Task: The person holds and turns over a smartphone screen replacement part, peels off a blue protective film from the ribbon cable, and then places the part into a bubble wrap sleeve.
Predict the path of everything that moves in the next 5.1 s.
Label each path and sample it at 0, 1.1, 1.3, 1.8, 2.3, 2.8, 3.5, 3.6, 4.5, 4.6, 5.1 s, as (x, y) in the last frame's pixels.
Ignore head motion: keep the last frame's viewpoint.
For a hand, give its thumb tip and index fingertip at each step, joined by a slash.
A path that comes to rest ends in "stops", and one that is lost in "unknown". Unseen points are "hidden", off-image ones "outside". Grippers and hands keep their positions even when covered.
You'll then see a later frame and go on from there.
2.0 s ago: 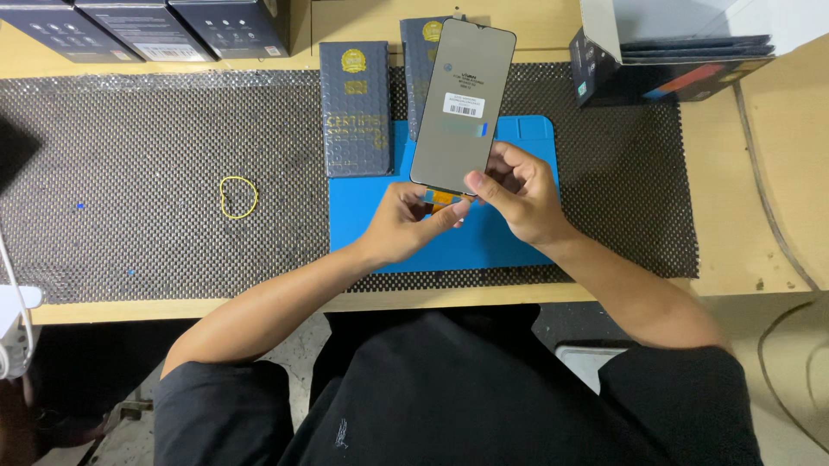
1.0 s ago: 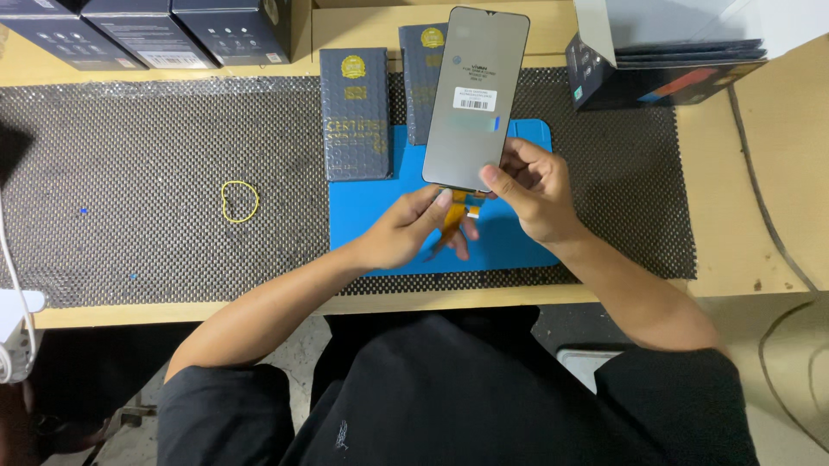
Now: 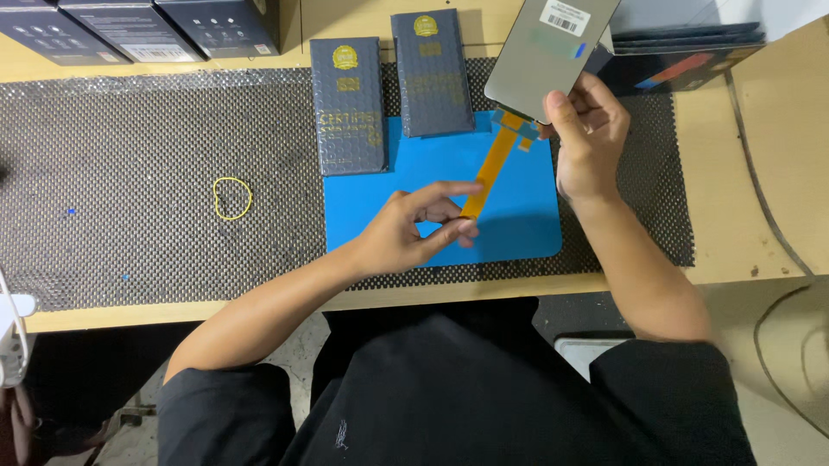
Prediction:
smartphone screen with orange ribbon cable: (551, 49) (467, 97) (446, 102) (444, 114) (455, 117) (422, 161) (447, 98) (447, 97) (467, 131) (459, 131) (449, 136)
left hand: (469, 230)/(480, 190) (465, 222)/(470, 208) (459, 199)/(468, 176) (462, 200)/(462, 209) (454, 205)/(461, 216) (445, 197)/(440, 203) (451, 185)/(446, 174) (434, 171)/(426, 148) (428, 183)/(441, 151) (430, 187)/(438, 144) (435, 193)/(432, 142)
right hand: (555, 96)/(549, 77) (479, 154)/(473, 138) (473, 172)/(461, 155) (478, 198)/(460, 171) (478, 207)/(464, 181) (470, 183)/(452, 199) (475, 167)/(454, 154) (475, 165)/(457, 144) (463, 161)/(471, 161) (461, 164)/(469, 166) (441, 202)/(446, 202)

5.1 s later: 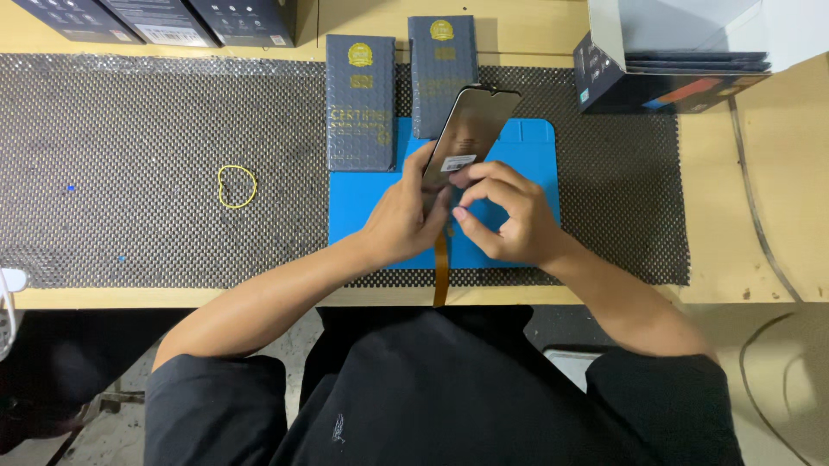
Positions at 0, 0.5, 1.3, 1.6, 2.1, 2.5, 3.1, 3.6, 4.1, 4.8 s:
smartphone screen with orange ribbon cable: (466, 140) (414, 113) (464, 142) (468, 154) (453, 161) (459, 197) (467, 221) (454, 183) stops
left hand: (447, 195)/(449, 145) (405, 147)/(400, 106) (439, 179)/(450, 141) (452, 188)/(449, 161) (464, 193)/(445, 158) (462, 217)/(469, 176) (482, 248)/(482, 208) (454, 186)/(472, 191) (445, 177)/(469, 195) (445, 164)/(486, 190)
right hand: (454, 205)/(458, 204) (476, 205)/(475, 128) (455, 201)/(470, 211) (441, 209)/(460, 221) (437, 222)/(466, 224) (457, 222)/(471, 208) (486, 177)/(460, 175) (458, 224)/(455, 150) (450, 262)/(447, 159) (440, 272)/(457, 140)

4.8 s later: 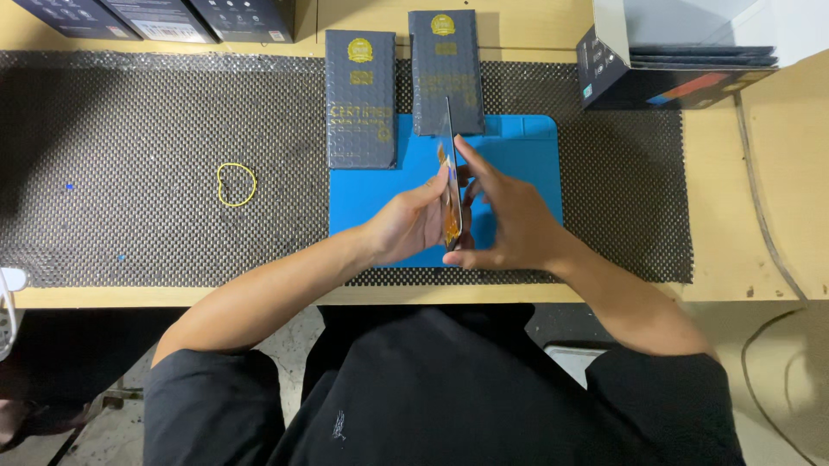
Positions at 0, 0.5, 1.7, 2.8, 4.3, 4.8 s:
smartphone screen with orange ribbon cable: (452, 176) (452, 171) (441, 179) (441, 167) (456, 159) (441, 153)
left hand: (447, 162)/(489, 187) (457, 176)/(457, 151) (469, 200)/(440, 202) (456, 188)/(439, 160) (465, 209)/(452, 191) (438, 189)/(432, 178)
right hand: (442, 271)/(459, 136) (462, 268)/(476, 141) (436, 267)/(431, 161) (449, 229)/(436, 164) (451, 211)/(465, 131) (452, 219)/(469, 133)

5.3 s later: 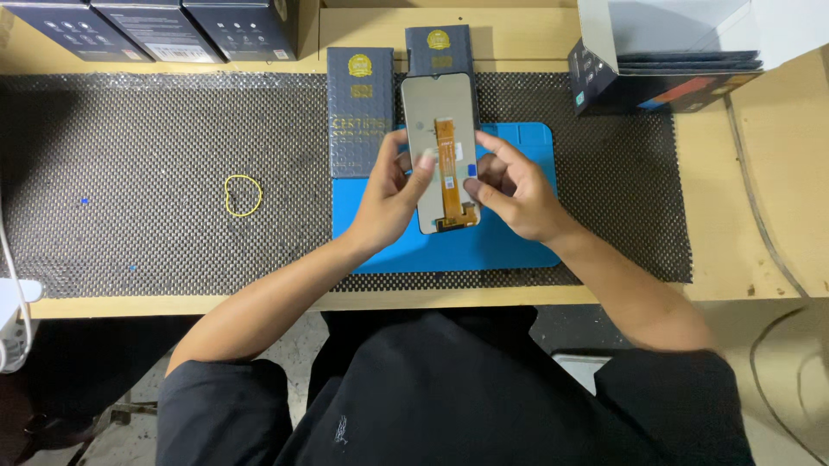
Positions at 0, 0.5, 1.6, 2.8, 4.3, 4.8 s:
smartphone screen with orange ribbon cable: (442, 153) (481, 190) (441, 110) (453, 95) (444, 128) (459, 163)
left hand: (433, 152)/(439, 130) (451, 184)/(475, 168) (408, 113)/(415, 120) (405, 151)/(402, 118) (407, 150)/(417, 101) (396, 143)/(412, 156)
right hand: (474, 183)/(476, 134) (509, 145)/(527, 98) (516, 119)/(520, 125) (540, 159)/(544, 159) (534, 139)/(534, 145) (553, 127)/(556, 141)

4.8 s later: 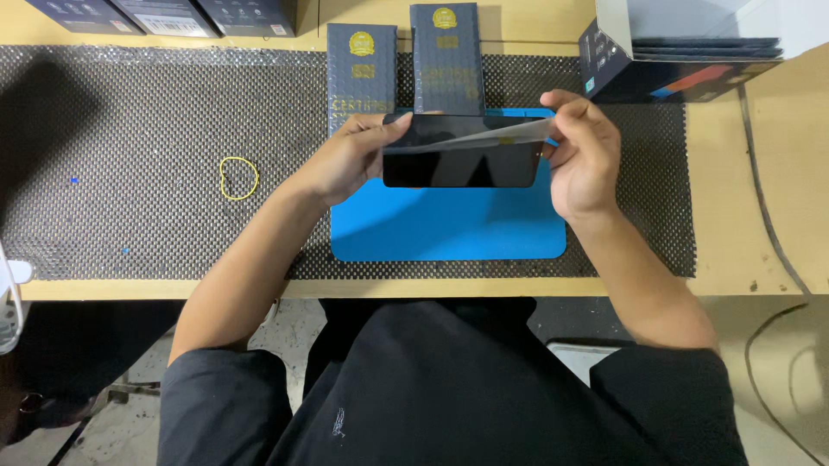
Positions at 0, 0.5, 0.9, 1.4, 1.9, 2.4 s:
smartphone screen with orange ribbon cable: (462, 151) (465, 152) (468, 150) (458, 114) (472, 123) (468, 111)
left hand: (397, 129)/(413, 142) (401, 118)/(417, 143) (418, 128)/(397, 171) (397, 111)/(413, 149) (425, 130)/(457, 163) (416, 134)/(442, 108)
right hand: (561, 116)/(563, 131) (561, 134)/(562, 148) (582, 129)/(579, 138) (566, 103)/(563, 112) (458, 199)/(443, 165) (505, 139)/(506, 90)

